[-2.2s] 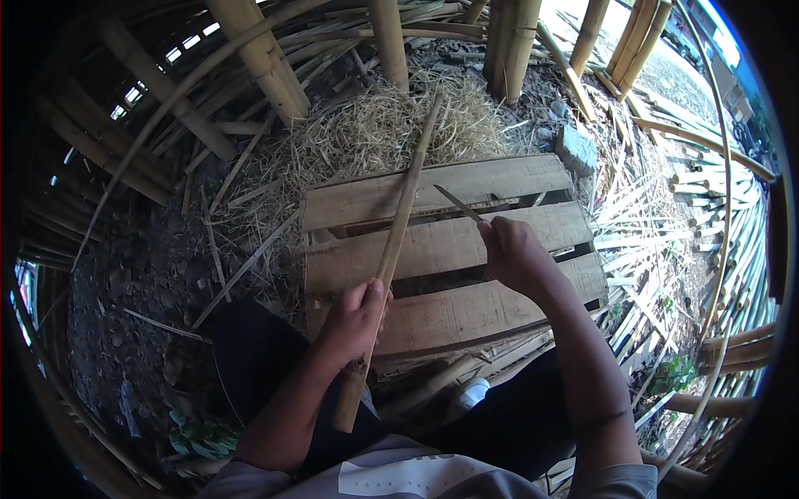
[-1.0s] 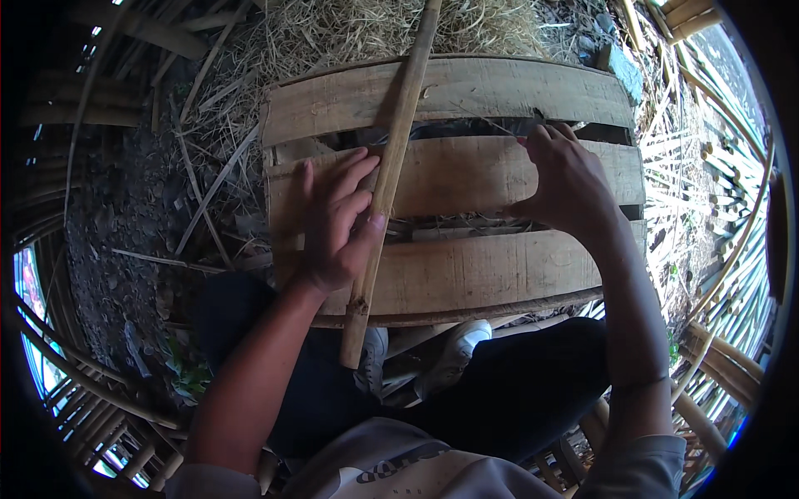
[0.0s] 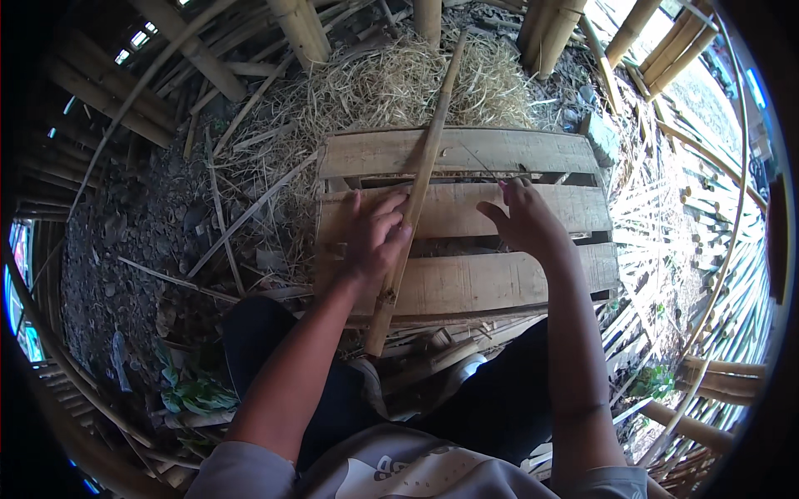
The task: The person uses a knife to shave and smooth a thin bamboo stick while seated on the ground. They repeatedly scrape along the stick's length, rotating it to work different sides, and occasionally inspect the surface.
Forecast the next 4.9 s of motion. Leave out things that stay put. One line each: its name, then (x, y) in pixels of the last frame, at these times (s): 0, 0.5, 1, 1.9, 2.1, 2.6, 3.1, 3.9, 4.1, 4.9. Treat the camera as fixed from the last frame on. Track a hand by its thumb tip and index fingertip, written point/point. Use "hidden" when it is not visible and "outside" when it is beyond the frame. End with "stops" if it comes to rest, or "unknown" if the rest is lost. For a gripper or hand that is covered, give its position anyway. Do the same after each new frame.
thin flat bamboo stick: (418, 193) (397, 217) (385, 195) (373, 201) (375, 203) (381, 207) (379, 210) (370, 169) (368, 176) (381, 182)
small knife with pink handle: (496, 178) (477, 181) (489, 180) (482, 172) (488, 173) (496, 179) (488, 173) (456, 163) (446, 163) (459, 171)
left hand: (409, 231)/(405, 229) (371, 276)/(382, 294) (365, 262)/(354, 260) (382, 270)/(351, 210) (382, 271)/(354, 210) (386, 274)/(360, 208) (384, 266)/(360, 207) (349, 238)/(345, 200) (341, 239)/(345, 225) (376, 242)/(371, 229)
right hand: (485, 208)/(503, 186) (481, 187)/(489, 188) (490, 186)/(495, 183) (485, 177)/(489, 181) (486, 179)/(492, 182) (497, 185)/(499, 185) (488, 179)/(494, 183) (465, 176)/(470, 182) (455, 175)/(459, 182) (445, 212)/(465, 176)

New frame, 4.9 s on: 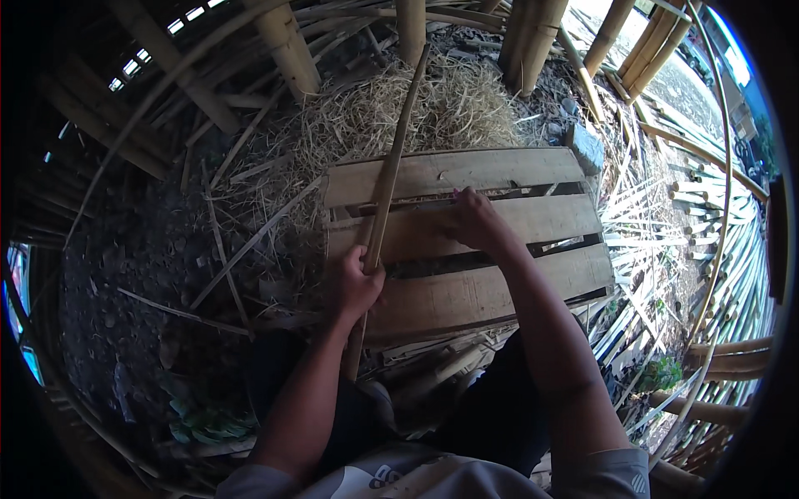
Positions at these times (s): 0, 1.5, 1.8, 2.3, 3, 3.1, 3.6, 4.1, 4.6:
thin flat bamboo stick: (382, 210) (419, 259) (417, 257) (407, 263) (413, 257) (413, 255) (419, 258) (420, 258) (410, 255)
small knife with pink handle: (454, 193) (447, 205) (431, 221) (431, 221) (435, 203) (424, 228) (440, 202) (418, 243) (430, 228)
left hand: (382, 266)/(375, 254) (385, 310)/(391, 341) (379, 308)/(385, 339) (375, 306)/(380, 340) (385, 296)/(390, 328) (387, 292)/(392, 324) (398, 291)/(399, 320) (401, 289)/(409, 314) (388, 292)/(398, 316)
right hand: (444, 234)/(460, 198) (453, 204)/(468, 221) (445, 210)/(460, 227) (437, 220)/(456, 237) (442, 210)/(457, 230) (429, 230)/(444, 247) (438, 216)/(457, 235) (435, 235)/(453, 249) (437, 230)/(457, 251)

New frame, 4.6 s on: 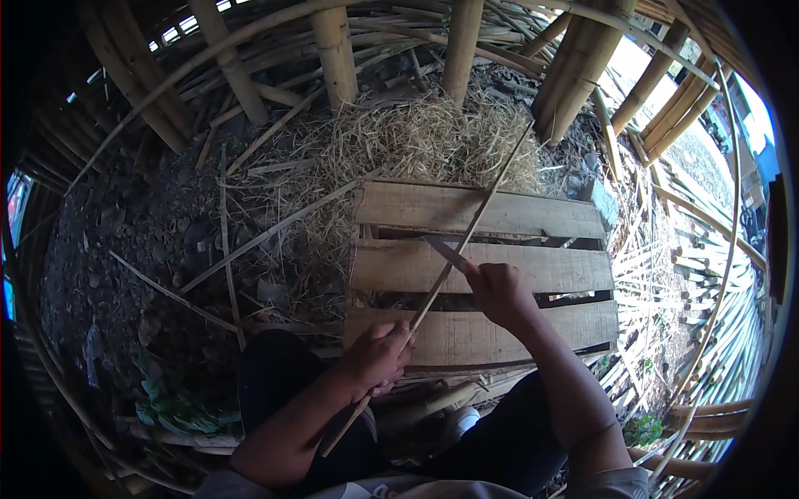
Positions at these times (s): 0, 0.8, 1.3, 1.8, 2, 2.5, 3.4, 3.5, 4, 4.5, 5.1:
thin flat bamboo stick: (438, 284) (384, 202) (400, 202) (357, 231) (333, 229) (342, 278) (331, 301) (332, 304) (338, 316) (356, 309) (358, 313)
small knife with pink handle: (458, 261) (441, 270) (444, 294) (472, 314) (473, 307) (505, 283) (478, 265) (447, 282) (447, 277) (444, 279) (451, 266)
left hand: (409, 318)/(414, 344) (401, 266)/(417, 276) (424, 287)/(430, 294) (437, 327)/(435, 324) (430, 310)/(431, 308) (375, 275)/(372, 249) (375, 295)/(359, 300) (379, 295)/(360, 300) (376, 310)/(352, 317) (391, 298)/(374, 305) (392, 306)/(374, 313)
right hand: (466, 263)/(480, 288) (421, 339)/(414, 298) (443, 363)/(447, 327) (477, 378)/(459, 345) (484, 345)/(470, 322) (528, 284)/(513, 275) (484, 270)/(491, 268) (459, 286)/(467, 285) (454, 283)/(463, 289) (450, 286)/(462, 293) (462, 271)/(474, 276)

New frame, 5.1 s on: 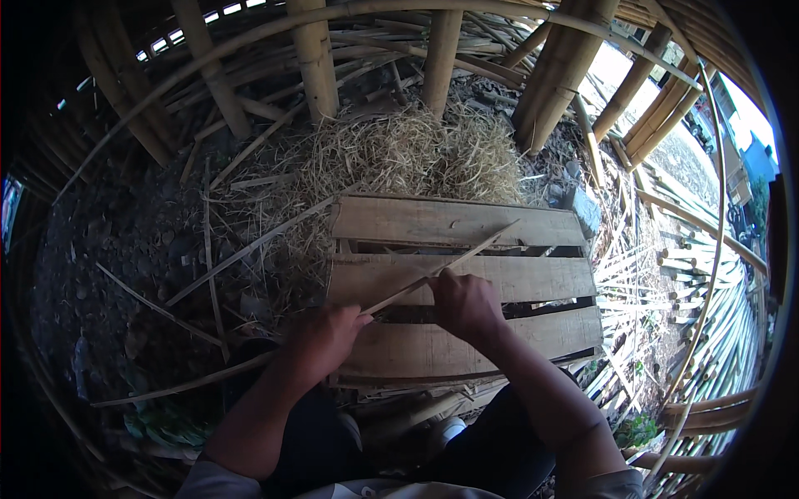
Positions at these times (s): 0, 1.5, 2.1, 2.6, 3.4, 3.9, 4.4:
small knife with pink handle: (426, 278) (449, 262) (449, 268) (489, 241) (396, 296) (438, 269) (412, 284)
left hand: (368, 319)/(351, 326) (375, 315)/(357, 323) (368, 314)/(350, 322) (361, 317)/(341, 324) (362, 322)/(347, 327) (373, 304)/(356, 323) (380, 316)/(358, 327)
right hand: (437, 283)/(449, 288) (459, 268)/(469, 273) (463, 266)/(474, 269) (488, 254)/(491, 260) (416, 305)/(424, 306) (440, 280)/(455, 294) (437, 285)/(433, 287)

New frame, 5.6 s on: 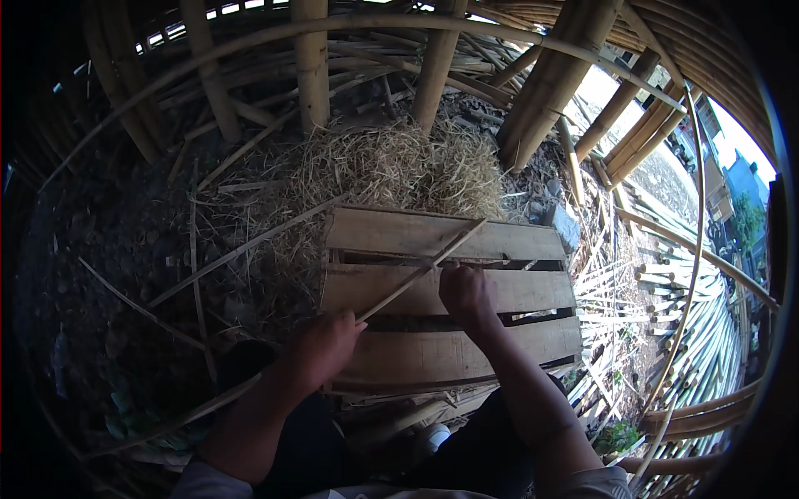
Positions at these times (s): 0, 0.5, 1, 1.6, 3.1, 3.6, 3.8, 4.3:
thin flat bamboo stick: (327, 339) (328, 342) (318, 346) (324, 343) (318, 325) (320, 300) (312, 304) (312, 310)
small knife with pink handle: (436, 266) (425, 284) (441, 259) (474, 252) (482, 243) (537, 240) (496, 242) (501, 250)
left hand: (364, 327)/(345, 334) (356, 334)/(338, 338) (355, 335)/(336, 337) (355, 332)/(334, 336) (341, 318)/(321, 326) (327, 291)/(310, 304) (329, 296)/(311, 307) (331, 303)/(314, 315)
right hand: (449, 271)/(454, 285) (435, 279)/(444, 290) (453, 263)/(457, 284) (467, 256)/(472, 276) (493, 247)/(498, 261) (523, 252)/(520, 246) (512, 258)/(502, 246) (522, 265)/(522, 260)

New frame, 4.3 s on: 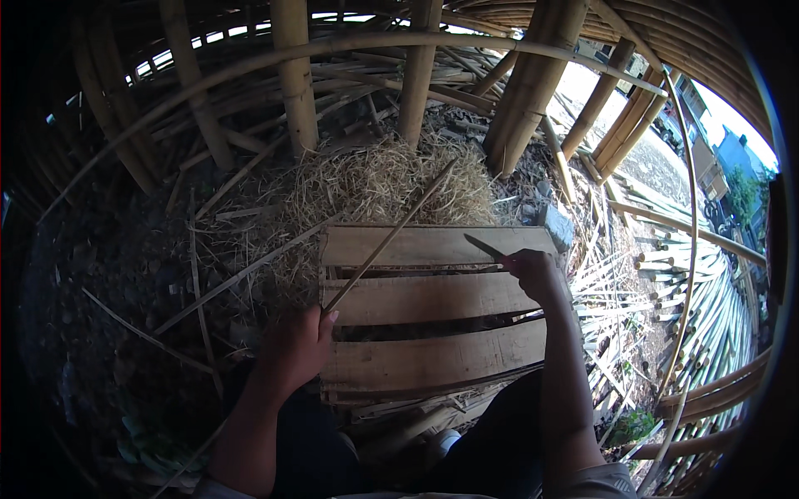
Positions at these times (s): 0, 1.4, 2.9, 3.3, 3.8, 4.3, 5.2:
thin flat bamboo stick: (316, 323) (333, 338) (360, 338) (352, 330) (356, 335) (360, 334) (364, 336)
small knife with pink handle: (496, 254) (540, 243) (421, 298) (471, 251) (477, 242) (422, 290) (394, 319)
left hand: (333, 315)/(318, 329) (351, 334)/(333, 344) (378, 335)/(360, 343) (363, 342)/(341, 342) (353, 342)/(334, 346) (363, 343)/(345, 346) (364, 343)/(345, 346)
right hand: (517, 267)/(517, 262) (543, 252)/(543, 251) (423, 297)/(426, 290) (473, 254)/(469, 261) (473, 252)/(472, 256) (428, 296)/(439, 305) (396, 325)/(410, 333)

